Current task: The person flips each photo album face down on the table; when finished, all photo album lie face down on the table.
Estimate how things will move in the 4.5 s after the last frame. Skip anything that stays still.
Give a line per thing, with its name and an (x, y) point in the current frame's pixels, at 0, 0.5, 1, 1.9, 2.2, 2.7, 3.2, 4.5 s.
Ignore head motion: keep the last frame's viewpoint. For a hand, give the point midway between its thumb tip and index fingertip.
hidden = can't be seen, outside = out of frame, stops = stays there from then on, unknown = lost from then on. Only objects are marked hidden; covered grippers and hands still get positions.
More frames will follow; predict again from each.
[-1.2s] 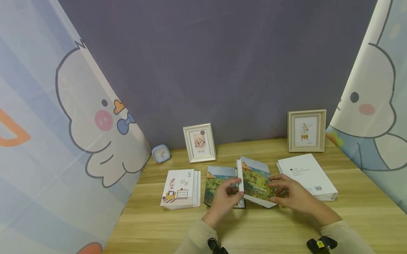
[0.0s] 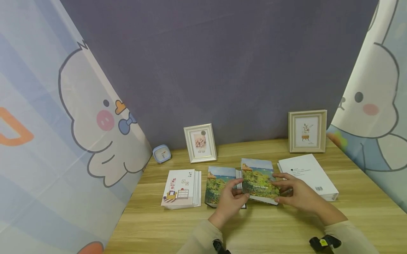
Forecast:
left hand: (248, 190) (251, 191) (253, 192) (255, 196) (254, 195) (254, 195) (256, 196) (243, 188)

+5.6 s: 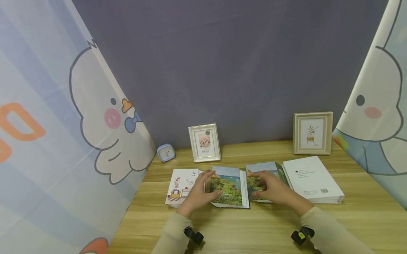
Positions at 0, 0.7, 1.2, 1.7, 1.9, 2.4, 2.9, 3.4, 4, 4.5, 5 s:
right hand: (252, 187) (243, 190) (241, 194) (239, 195) (239, 197) (238, 199) (237, 199) (236, 200) (239, 192) (240, 191) (244, 188)

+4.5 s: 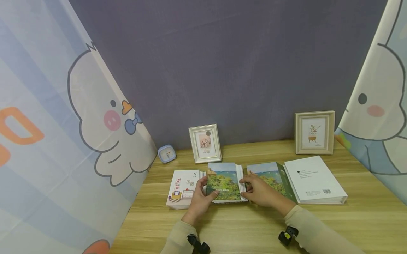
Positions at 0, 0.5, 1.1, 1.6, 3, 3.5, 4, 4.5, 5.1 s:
left hand: (212, 186) (217, 191) (222, 193) (224, 193) (228, 186) (220, 182) (214, 183) (206, 183) (206, 184)
right hand: (241, 192) (245, 189) (246, 187) (248, 185) (236, 184) (230, 191) (229, 197) (233, 198) (234, 198)

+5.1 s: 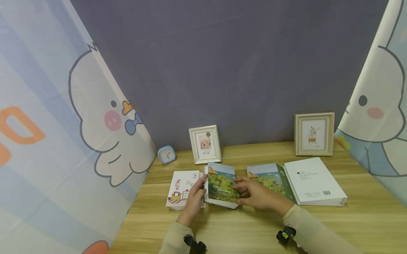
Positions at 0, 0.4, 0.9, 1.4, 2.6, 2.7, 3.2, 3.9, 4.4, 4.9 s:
left hand: (206, 184) (211, 186) (213, 191) (217, 194) (218, 198) (218, 198) (214, 197) (193, 192) (182, 190) (172, 189)
right hand: (234, 199) (235, 199) (237, 197) (237, 198) (236, 202) (237, 202) (238, 199) (231, 194) (221, 194) (212, 194)

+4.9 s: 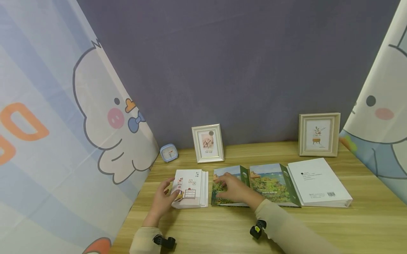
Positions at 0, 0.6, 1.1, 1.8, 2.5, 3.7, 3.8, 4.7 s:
right hand: (215, 193) (208, 194) (204, 196) (202, 202) (202, 205) (200, 202) stops

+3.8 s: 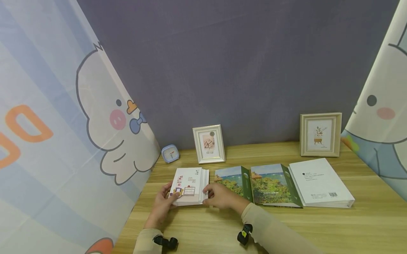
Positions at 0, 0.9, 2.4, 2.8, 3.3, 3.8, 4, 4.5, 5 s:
small white illustrated photo album: (189, 186) (191, 188) (193, 185) stops
left hand: (173, 191) (177, 194) (185, 197) (188, 195) (190, 193) (191, 192) (191, 191) (188, 187) (182, 185)
right hand: (201, 202) (202, 201) (204, 186) (204, 182) (199, 190) (198, 191) (196, 189) (194, 192) (192, 197)

